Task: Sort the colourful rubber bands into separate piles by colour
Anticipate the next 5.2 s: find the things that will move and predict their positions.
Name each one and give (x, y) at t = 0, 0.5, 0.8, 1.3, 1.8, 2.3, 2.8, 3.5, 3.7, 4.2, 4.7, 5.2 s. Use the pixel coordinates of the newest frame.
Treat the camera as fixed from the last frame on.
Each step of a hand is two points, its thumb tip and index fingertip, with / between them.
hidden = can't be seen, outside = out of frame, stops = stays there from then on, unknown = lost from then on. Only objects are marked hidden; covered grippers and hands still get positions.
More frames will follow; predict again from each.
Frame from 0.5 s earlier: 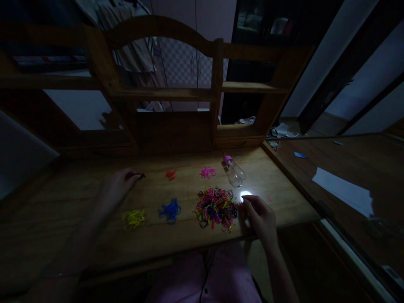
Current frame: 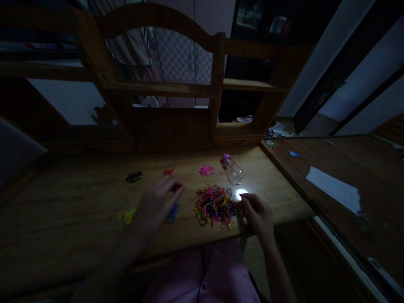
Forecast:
left hand: (183, 188)/(182, 189) (219, 211)/(221, 211) (219, 205)/(220, 207) (218, 194)/(221, 193) (211, 192)/(215, 189) (218, 197)/(219, 187) (221, 194)/(222, 188) (218, 192)/(217, 185) (217, 192)/(217, 185) (216, 196)/(220, 189) (216, 200)/(219, 190) (218, 201)/(219, 192)
right hand: (244, 199)/(241, 197) (244, 199)/(241, 198) (244, 199)/(242, 197) (244, 199)/(241, 197) (243, 199)/(241, 197) (242, 199)/(240, 197) (224, 203)/(225, 193) (219, 199)/(221, 188) (222, 199)/(219, 192) (224, 198)/(222, 192) (223, 201)/(217, 194) (224, 201)/(221, 200)

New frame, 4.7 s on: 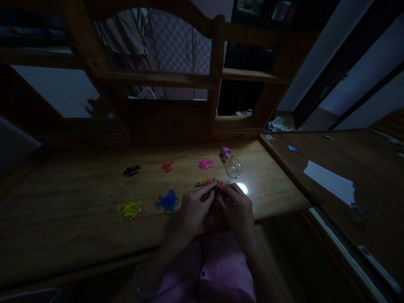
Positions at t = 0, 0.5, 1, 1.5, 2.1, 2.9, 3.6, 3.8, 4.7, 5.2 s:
small tangle of dark rubber bands: (216, 190) (217, 193) (205, 186) (209, 188) (215, 190) (133, 185) hidden hidden hidden hidden
blue rubber band: hidden hidden hidden hidden (219, 190) (235, 183) (229, 185) (177, 201) hidden hidden
left hand: (215, 192)/(218, 182) (217, 194)/(218, 185) (207, 187)/(208, 181) (211, 192)/(212, 184) (213, 197)/(215, 191) (138, 182)/(139, 183) (142, 170)/(145, 168) (150, 189)/(153, 185) (173, 202)/(173, 193) (172, 200)/(174, 199)
right hand: (222, 194)/(216, 187) (223, 194)/(220, 192) (219, 191)/(217, 190) (219, 192)/(212, 189) (222, 194)/(219, 191) (239, 187)/(239, 185) (230, 187)/(229, 188) (187, 202)/(179, 204) (187, 197)/(183, 193) (185, 202)/(181, 198)

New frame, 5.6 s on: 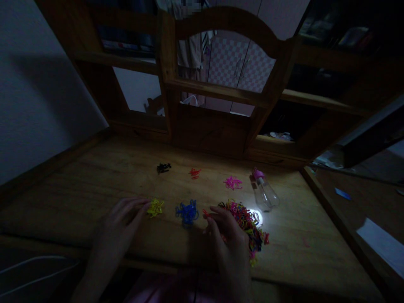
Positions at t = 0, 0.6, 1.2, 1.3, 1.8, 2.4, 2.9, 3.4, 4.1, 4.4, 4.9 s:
pink rubber band: (206, 215) (207, 181) (228, 185) hidden hidden hidden hidden hidden hidden hidden hidden
red rubber bands: (266, 239) (266, 239) (266, 239) (266, 239) (266, 239) (266, 239) (266, 239) (266, 239) (266, 237) (267, 240) (294, 232)
left hand: (145, 208)/(152, 204) (151, 218)/(158, 212) (194, 241)/(204, 239) (204, 244)/(213, 243) (215, 249)/(221, 252) stops
right hand: (212, 219)/(211, 211) (210, 185)/(208, 186) (229, 188)/(229, 186) (235, 203)/(232, 202) (234, 216)/(230, 217) (231, 209)/(228, 209) (226, 212)/(223, 208) (249, 199)/(246, 198) (271, 246)/(269, 249) (274, 246)/(268, 248) (297, 236)/(294, 238)

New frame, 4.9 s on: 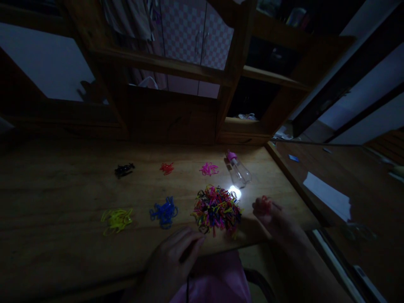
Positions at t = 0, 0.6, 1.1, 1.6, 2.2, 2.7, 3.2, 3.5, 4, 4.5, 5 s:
red rubber bands: (265, 201) (220, 194) (164, 166) (162, 169) hidden hidden hidden hidden hidden hidden hidden
left hand: (200, 241)/(205, 239) (200, 241)/(206, 239) (198, 241)/(205, 243) (198, 240)/(205, 243) (198, 200)/(207, 190) (201, 198)/(206, 199) (204, 200)/(209, 200) (204, 202)/(210, 200) (203, 192)/(210, 188) (204, 190)/(202, 198) (208, 195)/(212, 193)
right hand: (267, 204)/(265, 206) (222, 196)/(221, 192) (166, 164)/(165, 163) (199, 150)/(198, 150) (257, 204)/(258, 205) (254, 208)/(253, 208) stops

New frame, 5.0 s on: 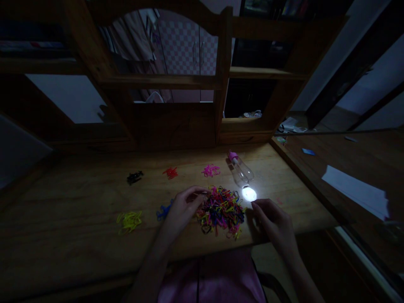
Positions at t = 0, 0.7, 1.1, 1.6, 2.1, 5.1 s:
small bunch of black rubber bands: (207, 194) (219, 201) (210, 201) (207, 199) (218, 207) (173, 171)
left hand: (206, 195)/(210, 193) (217, 203)/(221, 199) (207, 202)/(212, 199) (204, 200)/(209, 199) (214, 207)/(219, 202) unknown
right hand: (255, 205)/(254, 207) (225, 202)/(220, 202) (224, 213)/(219, 206) (220, 214)/(214, 213) (222, 205)/(220, 205) (247, 213)/(244, 208)

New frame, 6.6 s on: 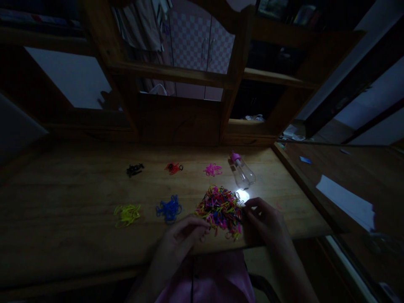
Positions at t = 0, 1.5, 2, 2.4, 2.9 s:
dark rubber band: hidden (201, 223) (201, 215) (201, 215) (207, 218)
left hand: (205, 227)/(208, 226) (200, 227)/(200, 231) (201, 220)/(203, 211) (201, 219)/(203, 215) (203, 222)/(212, 210)
right hand: (248, 210)/(248, 207) (246, 224)/(242, 224) (250, 222)/(250, 218) (245, 224)/(243, 220) (252, 219)/(250, 215)

